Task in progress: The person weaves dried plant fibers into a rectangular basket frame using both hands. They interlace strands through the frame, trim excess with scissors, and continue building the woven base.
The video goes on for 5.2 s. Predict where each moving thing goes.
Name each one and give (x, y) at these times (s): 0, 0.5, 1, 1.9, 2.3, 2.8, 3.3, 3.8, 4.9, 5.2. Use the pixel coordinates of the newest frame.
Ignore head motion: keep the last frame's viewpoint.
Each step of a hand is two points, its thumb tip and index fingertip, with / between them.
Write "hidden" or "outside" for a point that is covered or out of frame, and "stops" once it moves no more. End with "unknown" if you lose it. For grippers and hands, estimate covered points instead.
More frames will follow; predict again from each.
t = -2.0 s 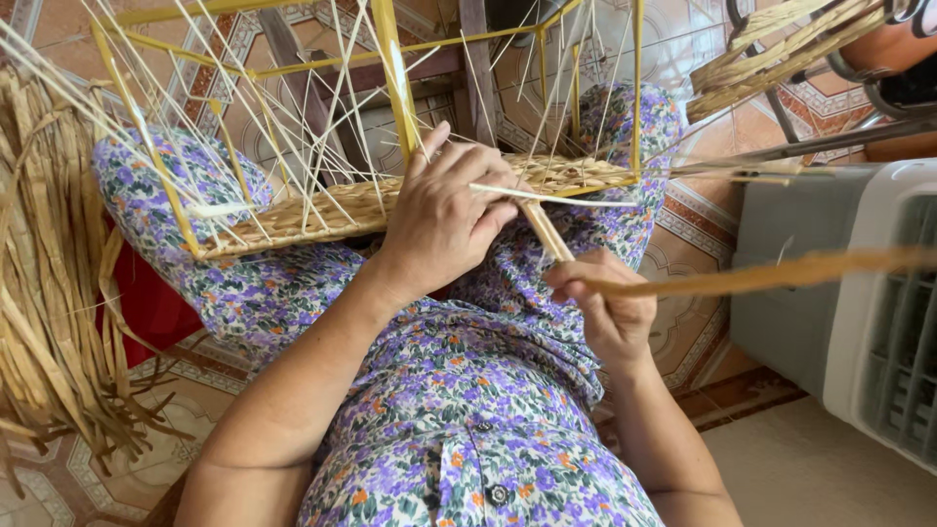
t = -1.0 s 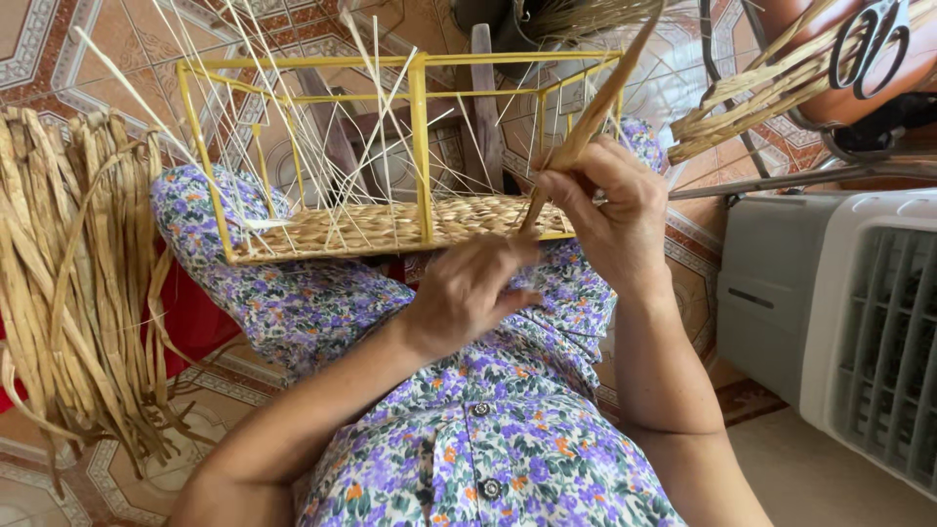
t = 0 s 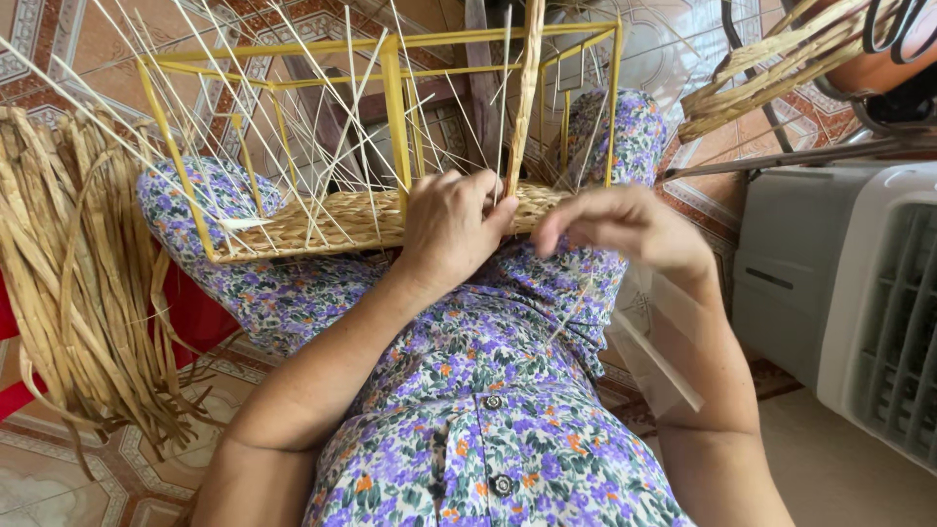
flat dried fiber strand: (526, 95) (553, 119) (550, 132) (529, 150) (538, 144) (540, 152) (535, 263) (563, 304) (611, 168) (548, 174)
left hand: (516, 201)/(496, 200) (505, 212)/(481, 176) (521, 236)/(506, 210) (509, 232)/(508, 208) (512, 228)/(506, 219) (511, 217)/(502, 209) (516, 214)/(498, 211) (521, 210)/(505, 208) (534, 234)/(520, 217) (525, 220)/(517, 201)
right hand: (589, 232)/(551, 236) (556, 66)/(546, 59) (544, 143)/(540, 145) (535, 178)/(533, 177) (605, 213)/(599, 218) (535, 248)/(520, 250) (561, 316)/(560, 330) (564, 273)/(555, 255) (572, 228)/(597, 190) (547, 224)/(557, 195)

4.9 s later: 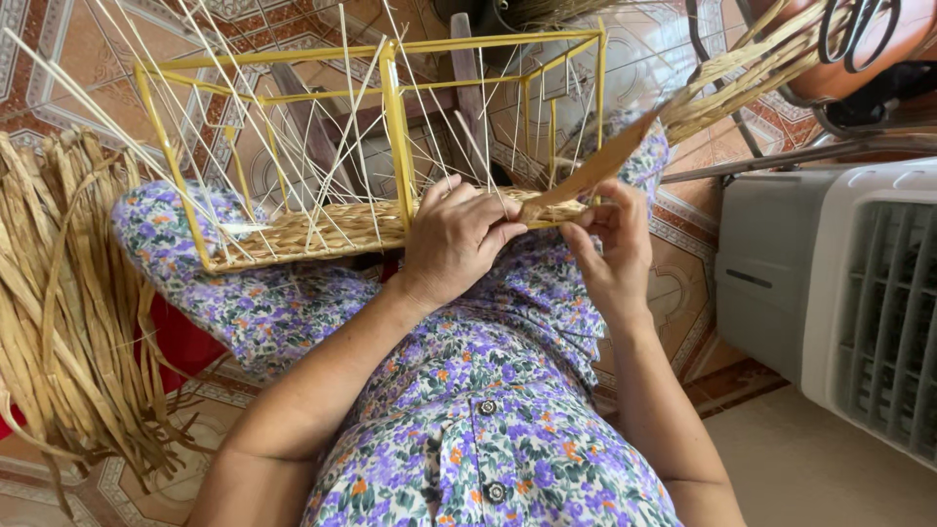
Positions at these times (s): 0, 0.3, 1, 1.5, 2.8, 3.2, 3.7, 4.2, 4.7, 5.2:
yellow wire basket frame with woven base: (389, 154) (385, 142) (377, 140) stops
flat dried fiber strand: (597, 167) (538, 174) (539, 135) (544, 133) (519, 162) (552, 293) (585, 301) (545, 196) (514, 131) (522, 116)
left hand: (526, 232)/(512, 216) (517, 218)/(509, 201) (524, 206)/(510, 191) (512, 228)/(498, 197) (515, 213)/(497, 205) (513, 212)/(488, 215) (513, 229)/(507, 217) (523, 222)/(515, 211) (523, 201)/(502, 210) (526, 188)/(511, 194)
right hand: (562, 225)/(585, 189) (538, 224)/(547, 194) (528, 106)/(513, 93) (536, 130)/(530, 142) (516, 235)/(503, 248) (610, 325)/(580, 314) (568, 260)/(568, 299) (545, 234)/(559, 203) (560, 241)/(553, 235) (539, 155)/(517, 135)

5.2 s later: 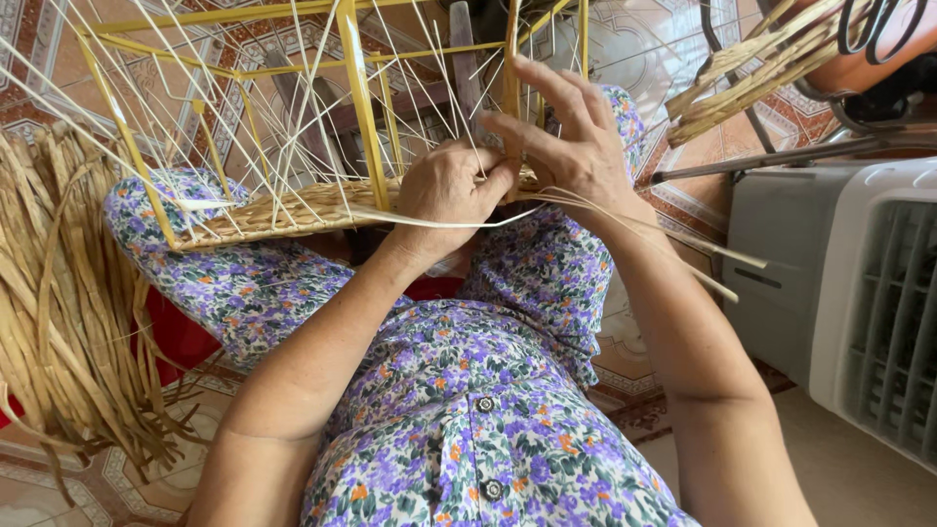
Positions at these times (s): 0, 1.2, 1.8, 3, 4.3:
flat dried fiber strand: (511, 91) (537, 140) (521, 157) (562, 260) (572, 145)
left hand: (517, 169)/(502, 176) (519, 203)/(503, 189) (506, 199)/(496, 196) (515, 187)/(500, 188) (527, 214)/(508, 200)
right hand: (530, 133)/(505, 111) (535, 122)/(521, 124) (587, 170)/(575, 165) (586, 247)/(572, 236) (578, 196)/(580, 191)

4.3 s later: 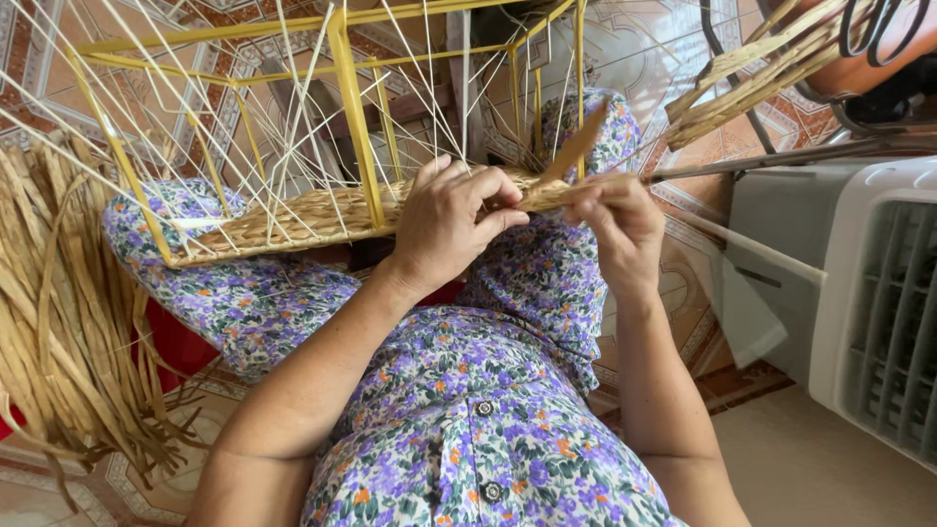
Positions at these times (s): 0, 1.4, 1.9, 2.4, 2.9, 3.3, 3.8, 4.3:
flat dried fiber strand: (571, 151) (534, 154) (529, 163) (562, 268) (579, 270) (584, 279) (590, 263) (538, 111)
left hand: (527, 219)/(508, 206) (520, 213)/(504, 182) (532, 198)/(509, 198) (530, 197)/(501, 202) (526, 190)/(517, 177) (537, 236)/(542, 198) (541, 215)/(536, 204) (528, 178)/(518, 166)
right hand: (578, 202)/(580, 197) (525, 164)/(515, 139) (567, 214)/(560, 212) (599, 321)/(585, 341) (576, 238)/(570, 276) (577, 249)/(557, 254) (565, 206)/(571, 197) (540, 221)/(538, 210)

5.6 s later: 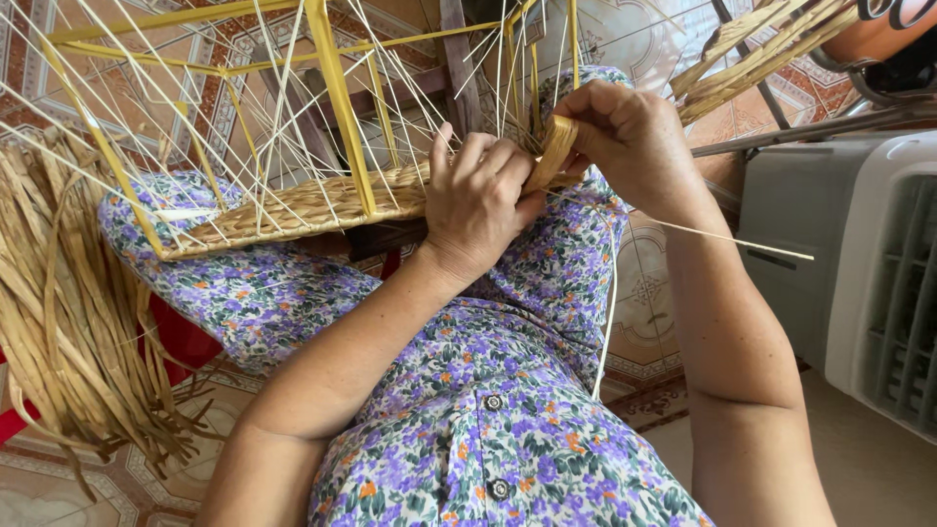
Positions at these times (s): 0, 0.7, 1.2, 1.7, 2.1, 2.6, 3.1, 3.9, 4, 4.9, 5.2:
flat dried fiber strand: (556, 146) (545, 171) (552, 186) (568, 237) (557, 228) (570, 194) (556, 112) (561, 152) (554, 155) stops
left hand: (541, 196)/(523, 168) (536, 202)/(523, 185) (536, 182)/(514, 189) (551, 186)/(534, 179) (549, 181)/(541, 174) (553, 204)/(541, 186) (547, 164)/(525, 176) (541, 201)/(522, 167) (544, 202)/(524, 160) (547, 188)/(529, 182) (547, 188)/(530, 185)
right hand: (563, 125)/(559, 121) (572, 164)/(567, 150) (571, 227)/(566, 251) (590, 224)/(576, 226) (567, 241)/(560, 263) (591, 212)/(573, 212) (601, 207)/(575, 199) (564, 144)/(559, 128) (553, 149)/(549, 129) (609, 161)/(598, 139) (579, 203)/(569, 199)

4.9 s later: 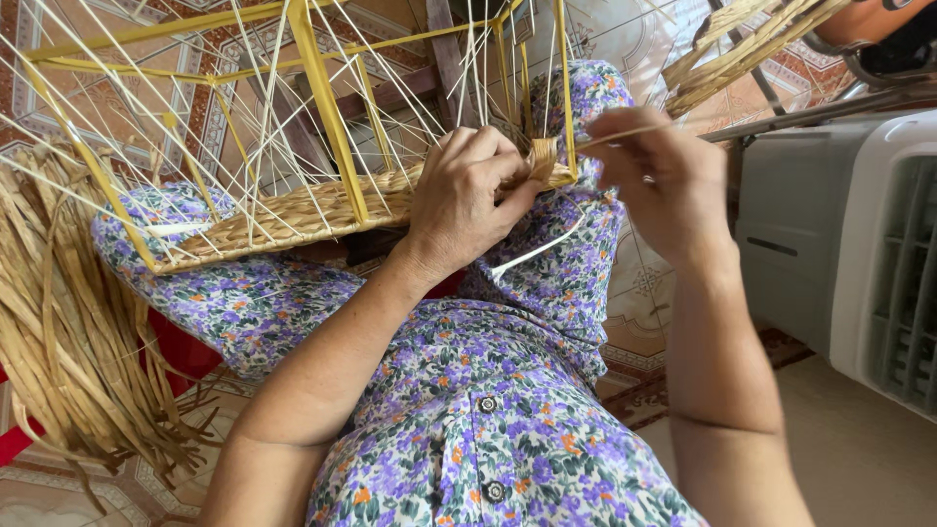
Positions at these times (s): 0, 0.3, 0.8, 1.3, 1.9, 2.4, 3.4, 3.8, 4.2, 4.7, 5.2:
flat dried fiber strand: (542, 158) (542, 161) (543, 164) (540, 162) (566, 218) (553, 175) (550, 161) (555, 161) (554, 161) (551, 169) (557, 162)
left hand: (536, 187)/(518, 182) (537, 187)/(519, 185) (537, 190)/(524, 185) (537, 185)/(514, 175) (536, 170)/(520, 173) (545, 197)/(533, 182) (515, 196)/(494, 174) (552, 184)/(538, 152) (558, 190)/(534, 160) (564, 178)/(525, 161) (546, 187)/(531, 178)
right hand: (597, 159)/(585, 136) (570, 200)/(561, 197) (551, 208)/(548, 203) (549, 209)/(550, 217) (580, 220)/(571, 252) (583, 206)/(583, 189) (566, 145)/(561, 132) (572, 147)/(566, 133) (570, 149)/(562, 142) (572, 162)/(555, 151) (577, 174)/(567, 161)

